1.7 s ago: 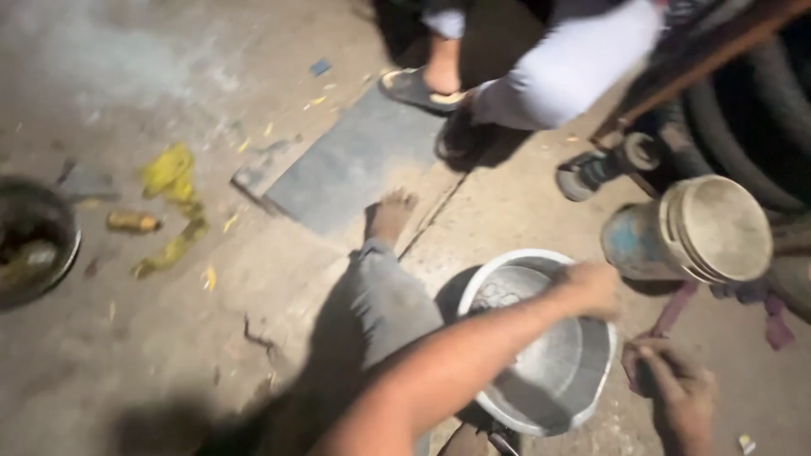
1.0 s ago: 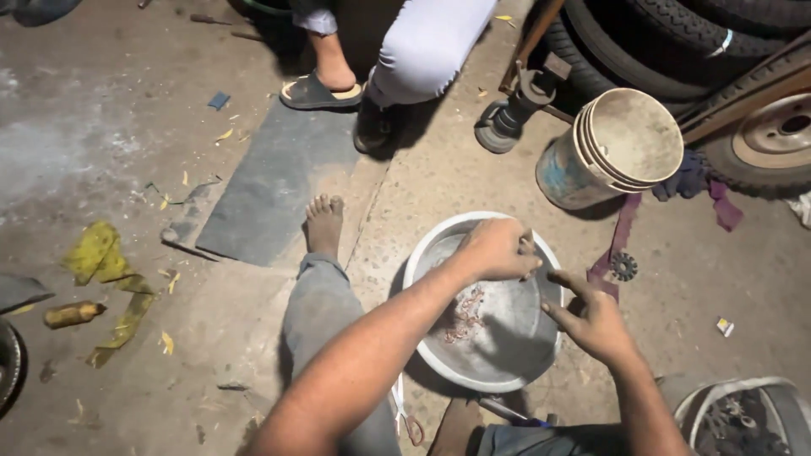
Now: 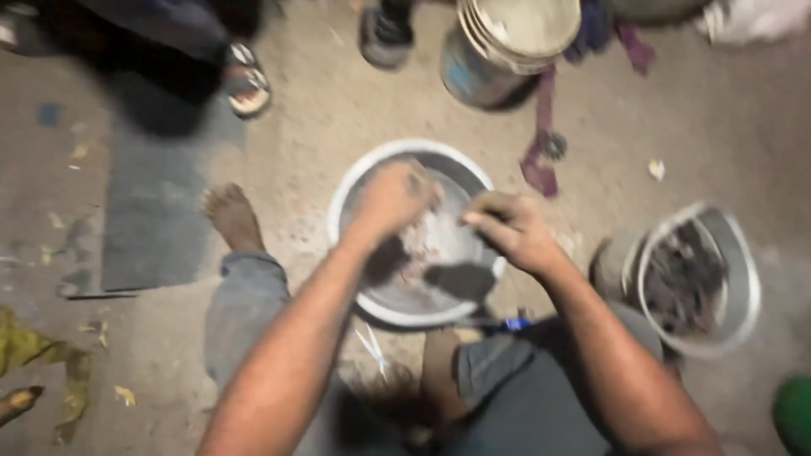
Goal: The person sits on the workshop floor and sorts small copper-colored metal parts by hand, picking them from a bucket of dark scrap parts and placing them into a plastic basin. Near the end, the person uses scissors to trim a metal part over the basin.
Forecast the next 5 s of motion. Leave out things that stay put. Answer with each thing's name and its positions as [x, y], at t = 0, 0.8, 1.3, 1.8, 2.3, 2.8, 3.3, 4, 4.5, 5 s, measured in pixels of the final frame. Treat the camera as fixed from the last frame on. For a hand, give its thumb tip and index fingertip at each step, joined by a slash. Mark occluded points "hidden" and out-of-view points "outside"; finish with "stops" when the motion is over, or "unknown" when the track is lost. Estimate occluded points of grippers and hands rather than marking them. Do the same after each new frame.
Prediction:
small dark metal part with copper coil: [421, 190] [416, 200] [403, 191] [407, 190] [406, 186] [406, 190] [410, 198] [408, 194] [396, 188] [394, 186]
left hand: [437, 187]/[427, 189] [428, 195]/[415, 189] [425, 191]/[422, 189] [425, 191]/[423, 190] [428, 180]/[425, 179] [425, 187]/[421, 187] [423, 191]/[412, 187] [426, 201]/[425, 196] [414, 183]/[406, 176] [414, 184]/[411, 185]
right hand: [469, 224]/[469, 225] [449, 221]/[447, 219] [471, 207]/[469, 207] [449, 238]/[438, 199] [440, 240]/[441, 241] [450, 243]/[442, 204] [446, 224]/[445, 226] [446, 236]/[442, 200] [438, 248]/[436, 248] [453, 242]/[451, 230]

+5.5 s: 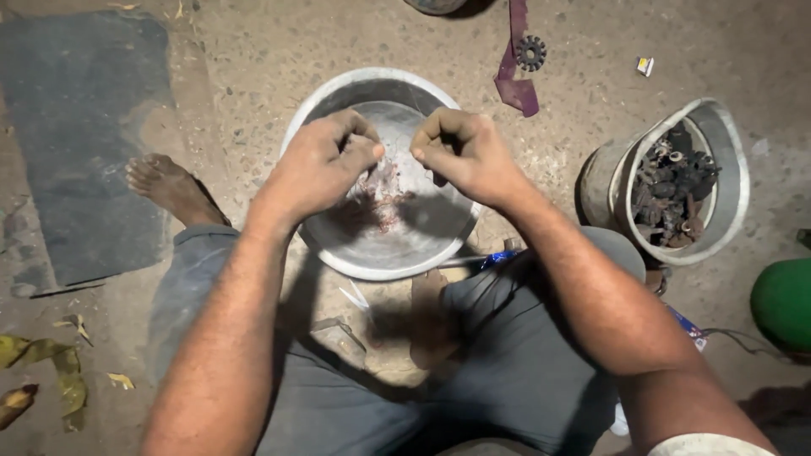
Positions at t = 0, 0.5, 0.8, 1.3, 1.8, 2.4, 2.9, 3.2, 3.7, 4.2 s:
small dark metal part with copper coil: [357, 152] [348, 142] [339, 139] [345, 139] [371, 154] [340, 135] [360, 158] [351, 138] [335, 131] [362, 149]
left hand: [377, 151]/[371, 142] [370, 138]/[364, 130] [365, 140]/[362, 127] [353, 151]/[347, 123] [379, 147]/[375, 136] [351, 97]/[343, 95] [370, 115]/[373, 119] [355, 95]/[350, 96] [339, 80]/[334, 81] [378, 124]/[371, 117]
right hand: [416, 159]/[416, 161] [407, 202]/[408, 200] [441, 147]/[445, 144] [489, 112]/[497, 97] [386, 174]/[383, 137] [417, 208]/[406, 202] [408, 167]/[407, 99] [394, 189]/[389, 183] [480, 108]/[472, 108] [406, 162]/[401, 130]

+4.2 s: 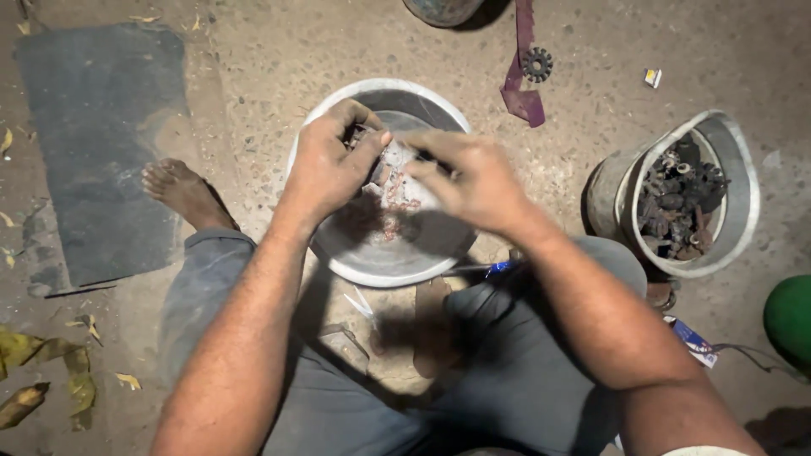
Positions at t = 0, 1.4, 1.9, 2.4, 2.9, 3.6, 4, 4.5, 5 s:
small dark metal part with copper coil: [367, 158] [369, 148] [377, 156] [359, 149] [339, 138] [365, 151] [357, 146] [369, 153] [371, 156]
thin copper wire: hidden hidden hidden hidden hidden hidden [439, 192] [440, 152] [428, 142]
left hand: [384, 134]/[377, 127] [378, 104]/[374, 103] [384, 120]/[378, 123] [366, 102]/[367, 103] [333, 91]/[339, 91] [372, 112]/[374, 107] [357, 106]/[357, 98] [377, 116]/[373, 97] [379, 115]/[382, 100]
right hand: [410, 171]/[405, 140] [459, 144]/[449, 143] [413, 178]/[406, 116] [432, 146]/[426, 144] [462, 165]/[459, 149] [425, 168]/[418, 169] [447, 186]/[436, 188] [450, 153]/[456, 106] [428, 149]/[418, 146]

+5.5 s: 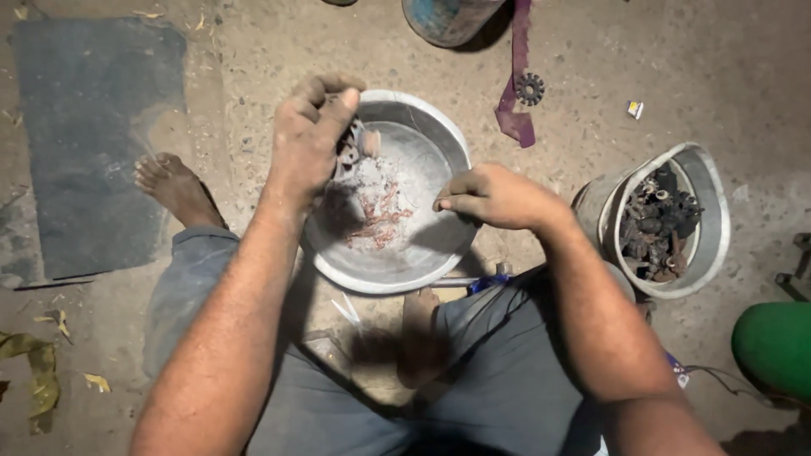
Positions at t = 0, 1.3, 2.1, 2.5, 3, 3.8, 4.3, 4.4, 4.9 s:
small dark metal part with copper coil: [354, 143] [351, 142] [373, 160] [366, 160] [363, 155] [345, 135] [358, 140] [367, 158] [356, 153]
thin copper wire: [437, 205] hidden [445, 132] [425, 154] [397, 185] [433, 196] [429, 151] [428, 140] [426, 189]
left hand: [354, 96]/[358, 90] [351, 100]/[352, 93] [383, 121]/[386, 109] [372, 116]/[377, 105] [368, 104]/[367, 94] [340, 77]/[338, 65] [367, 111]/[360, 95] [380, 120]/[380, 107] [364, 107]/[368, 98]
right hand: [453, 194]/[445, 194] [448, 161]/[467, 111] [453, 136]/[447, 137] [487, 129]/[484, 125] [407, 183]/[398, 176] [442, 198]/[436, 195] [417, 177]/[408, 165] [433, 142]/[424, 141] [436, 189]/[429, 185]

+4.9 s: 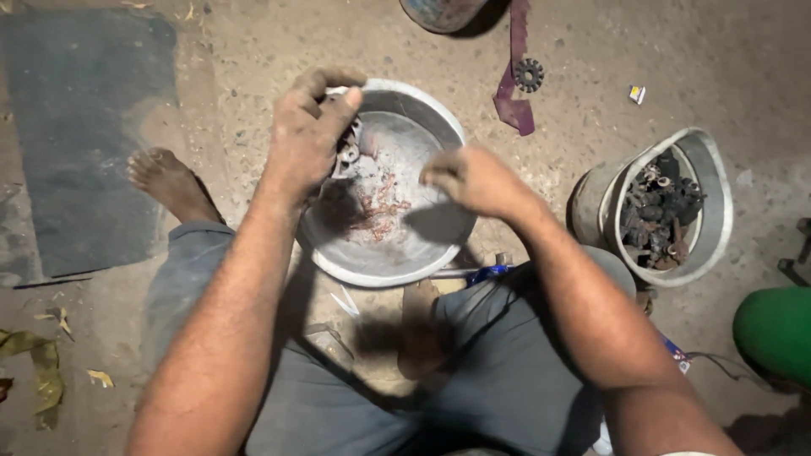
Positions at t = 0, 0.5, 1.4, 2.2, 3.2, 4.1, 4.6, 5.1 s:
small dark metal part with copper coil: [350, 144] [367, 158] [367, 148] [411, 110] [362, 148] [347, 130] [368, 160] [359, 131]
left hand: [357, 97]/[360, 87] [382, 123]/[381, 107] [371, 105]/[370, 93] [424, 55]/[413, 56] [380, 106]/[377, 100] [354, 106]/[346, 95] [380, 110]/[381, 97] [359, 95]/[361, 87]
right hand: [433, 180]/[425, 176] [405, 172]/[393, 161] [406, 179]/[405, 131] [451, 138]/[444, 121] [484, 110]/[484, 100] [429, 184]/[421, 181] [410, 177]/[412, 119] [416, 194]/[407, 187]

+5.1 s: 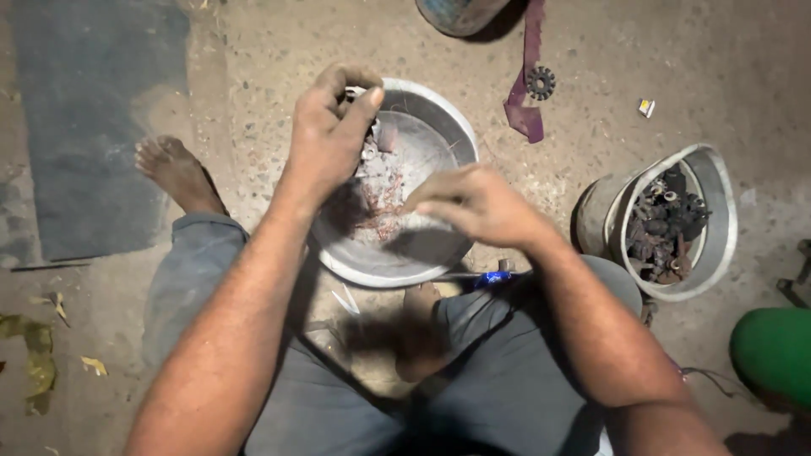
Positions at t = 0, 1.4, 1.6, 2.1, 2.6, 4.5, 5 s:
small dark metal part with copper coil: [373, 129] [313, 124] [302, 169] [292, 263] [493, 330] stops
thin copper wire: hidden hidden hidden [454, 222] hidden [563, 237] [522, 214]
left hand: [376, 94]/[377, 85] [274, 89]/[266, 83] [241, 124]/[233, 116] [294, 261]/[292, 246] [268, 235]/[256, 226] [555, 207]/[544, 211] unknown
right hand: [426, 196]/[417, 189] [429, 215]/[432, 144] [445, 216]/[424, 153] [454, 178]/[454, 174] [637, 150]/[659, 144] [544, 262]/[552, 217] [509, 224]/[516, 204]

